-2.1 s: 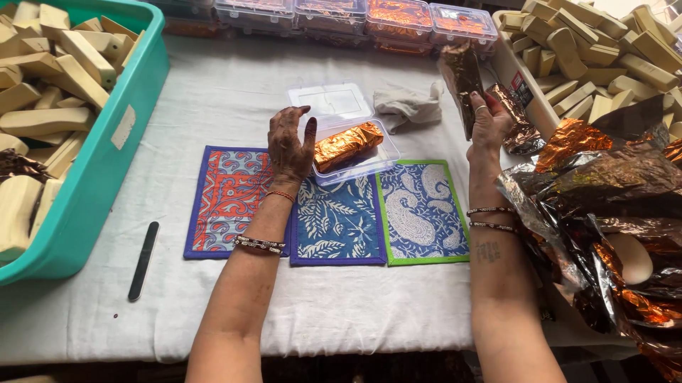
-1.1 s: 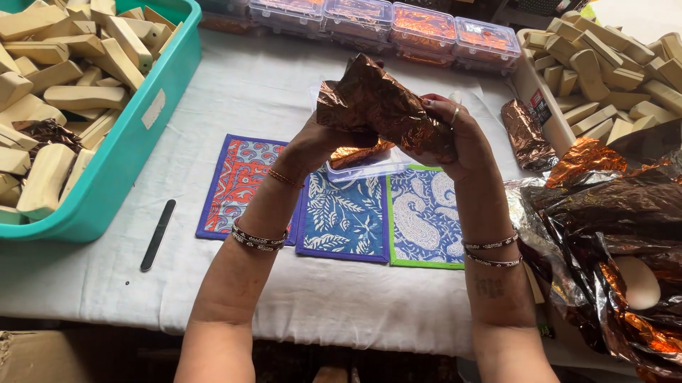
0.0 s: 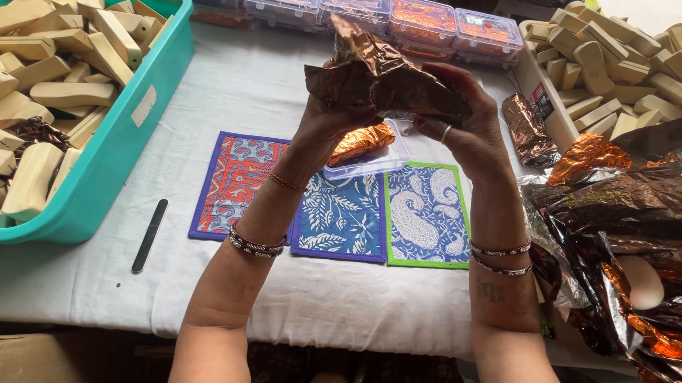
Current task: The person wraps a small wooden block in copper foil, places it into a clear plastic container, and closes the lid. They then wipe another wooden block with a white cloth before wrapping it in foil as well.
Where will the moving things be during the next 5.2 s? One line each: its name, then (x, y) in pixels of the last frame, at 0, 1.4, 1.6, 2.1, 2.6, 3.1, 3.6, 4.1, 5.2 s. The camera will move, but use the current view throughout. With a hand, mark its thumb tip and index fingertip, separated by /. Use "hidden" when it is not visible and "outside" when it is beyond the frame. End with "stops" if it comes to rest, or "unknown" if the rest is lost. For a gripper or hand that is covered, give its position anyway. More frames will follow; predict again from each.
dark copper foil-wrapped block: (386, 83) (399, 94) (395, 114) (376, 147) (377, 151) (364, 151) stops
left hand: (366, 109)/(359, 69) (366, 102)/(355, 85) (369, 116)/(363, 100) (356, 145)/(353, 137) (362, 148)/(352, 145) (344, 142)/(343, 134) (337, 157)/(342, 133) (351, 143)/(348, 139) (354, 157)/(346, 140)
right hand: (414, 127)/(425, 69) (431, 97)/(433, 82) (422, 106)/(422, 101) (398, 135)/(400, 133) (395, 142)/(396, 138) (386, 154)/(382, 138) (387, 152)/(384, 138) (378, 153)/(378, 138) (400, 156)/(395, 149)

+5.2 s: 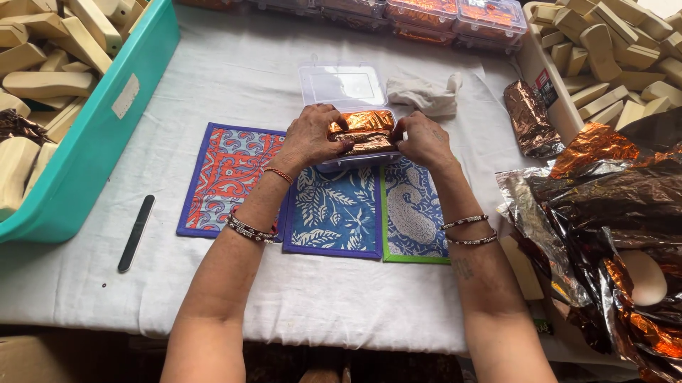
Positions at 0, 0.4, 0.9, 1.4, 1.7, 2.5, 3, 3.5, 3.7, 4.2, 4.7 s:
dark copper foil-wrapped block: (362, 141) (360, 143) (365, 145) (365, 145) (365, 145) (354, 129) (345, 131) hidden hidden hidden hidden
clear plastic container with hinged lid: (359, 139) (359, 138) (358, 138) (363, 137) (365, 136) (354, 123) (351, 124) (352, 123) stops
left hand: (350, 147)/(342, 130) (334, 119)/(323, 98) (301, 88)/(297, 82) (360, 151)/(358, 131) (363, 167)/(372, 128) (337, 126)/(339, 105) (315, 110)/(332, 107) (327, 159)/(341, 119) (328, 154)/(340, 118) (316, 139)/(320, 96) (321, 129)/(328, 108)
right hand: (398, 145)/(392, 139) (392, 126)/(400, 135) (438, 82)/(420, 95) (487, 71)/(436, 77) (454, 80)/(418, 89) (378, 121)/(370, 107) (352, 156)/(351, 116) (352, 151)/(346, 119) (351, 149)/(346, 116) (352, 149)/(348, 118) (349, 158)/(343, 119)

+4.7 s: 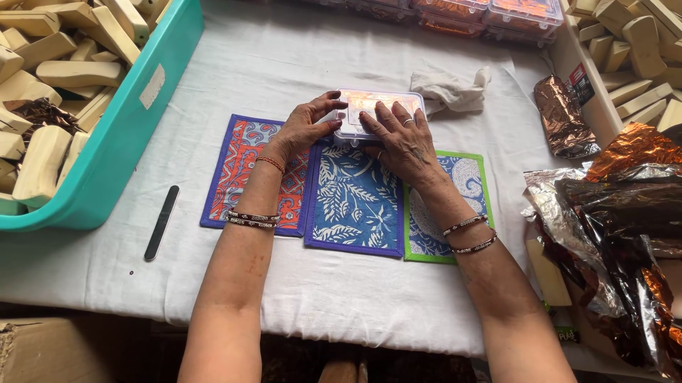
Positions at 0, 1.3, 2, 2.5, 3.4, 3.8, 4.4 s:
clear plastic container with hinged lid: (377, 117) (381, 117) (386, 124) (381, 126) (383, 125) (384, 126) (390, 125)
white cloth: (450, 89) (445, 88) (380, 100) (404, 99) (404, 104) (399, 90) (374, 102)
left hand: (340, 124)/(347, 103) (369, 129)/(365, 108) (373, 159)/(344, 77) (373, 162)/(337, 76) (373, 159)/(337, 73) (372, 156)/(338, 73) (364, 149)/(337, 76)
right hand: (367, 154)/(362, 114) (426, 100)/(440, 75) (399, 111)/(390, 94) (396, 112)/(405, 93) (389, 117)/(400, 96) (375, 117)/(381, 95) (351, 135)/(355, 108)

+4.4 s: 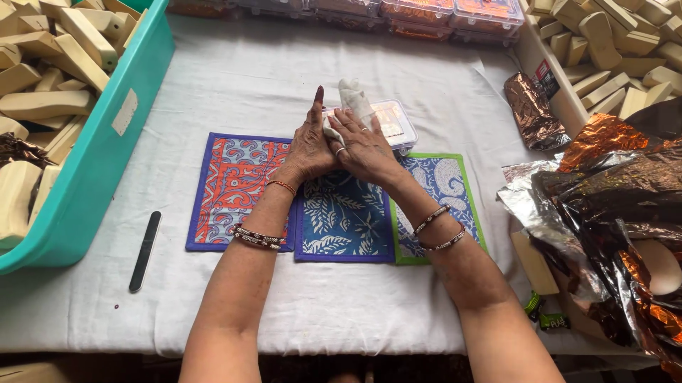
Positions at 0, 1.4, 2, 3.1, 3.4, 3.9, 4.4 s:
dark copper foil-wrapped block: hidden (379, 136) (373, 146) (367, 133) (351, 116) (376, 115) (328, 82)
clear plastic container with hinged lid: (371, 128) (377, 127) (372, 133) (363, 120) (342, 106) (361, 117) (314, 90)
white cloth: (353, 109) (411, 91) (408, 88) (404, 84) (393, 98) (397, 102) (370, 114)
left hand: (347, 154)/(314, 84) (364, 145)/(340, 96) (334, 111)/(336, 99) (322, 107)/(324, 96) (299, 107)/(295, 103) (345, 121)/(349, 111) (310, 104)/(293, 98)
right hand: (334, 141)/(335, 114) (408, 95)/(409, 87) (421, 91)/(395, 87) (418, 95)/(394, 89) (408, 94)/(384, 90) (397, 105)/(381, 103) (373, 104)/(351, 112)

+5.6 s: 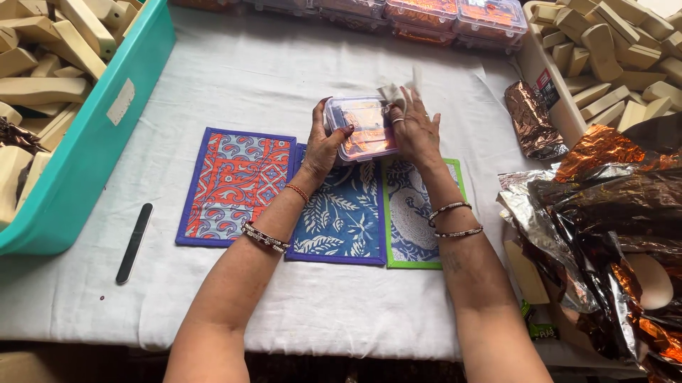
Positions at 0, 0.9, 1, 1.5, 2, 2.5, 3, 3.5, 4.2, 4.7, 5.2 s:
dark copper foil-wrapped block: (362, 115) (334, 92) (351, 100) (349, 99) (366, 124) (307, 101) (367, 120) (384, 125) (378, 140) (354, 119) (382, 143)
clear plastic container with hinged lid: (364, 128) (340, 105) (354, 113) (352, 112) (382, 128) (320, 93) (371, 105) (371, 117) (377, 126) (351, 107) (383, 129)
white cloth: (400, 94) (394, 117) (407, 107) (408, 106) (417, 90) (369, 121) (421, 85) (352, 90) (427, 91) (404, 109) (415, 86)
left hand: (349, 129)/(332, 98) (301, 103)/(293, 87) (314, 106)/(308, 88) (313, 108)/(310, 92) (351, 128)/(347, 111) (312, 106)/(295, 94) (309, 104)/(323, 102) (347, 123)/(335, 121) (352, 129)/(342, 114) (310, 112)/(313, 103) (343, 119)/(334, 91)
right hand: (394, 105)/(399, 92) (401, 110)/(380, 107) (410, 107)/(389, 103) (404, 109)/(385, 100) (418, 105)/(399, 103) (376, 110)/(349, 113) (422, 97)/(413, 93) (351, 124)/(351, 107) (426, 100)/(413, 97) (404, 108)/(386, 105) (431, 95)/(405, 93)

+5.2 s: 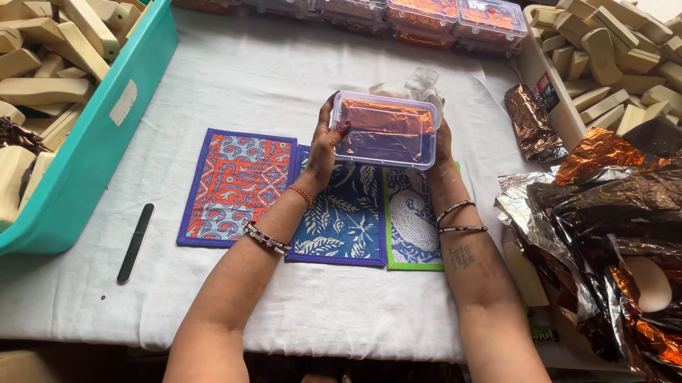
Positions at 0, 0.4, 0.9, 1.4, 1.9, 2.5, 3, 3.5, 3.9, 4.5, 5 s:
dark copper foil-wrapped block: (384, 145) (349, 113) (363, 103) (348, 105) (348, 115) (348, 113) (352, 104) (327, 79) outside outside outside
clear plastic container with hinged lid: (385, 131) (345, 103) (353, 94) (341, 98) (344, 107) (345, 105) (351, 93) (327, 69) outside outside outside
white cloth: (418, 87) (400, 105) (380, 122) (428, 102) (437, 112) stops
left hand: (345, 121)/(336, 92) (305, 107)/(291, 89) (332, 116)/(303, 103) (299, 115)/(290, 97) (300, 115)/(292, 94) (309, 110)/(287, 94) (334, 116)/(304, 97) (302, 84)/(278, 82) outside outside outside
right hand: (434, 97)/(407, 94) (398, 111)/(376, 106) (378, 116)/(354, 113) (409, 111)/(420, 109) (431, 93)/(404, 92) (402, 104)/(390, 105) (407, 102)/(396, 101) (403, 101)/(385, 100) (390, 106)/(379, 107) (387, 106)/(376, 112) (381, 112)/(373, 116)

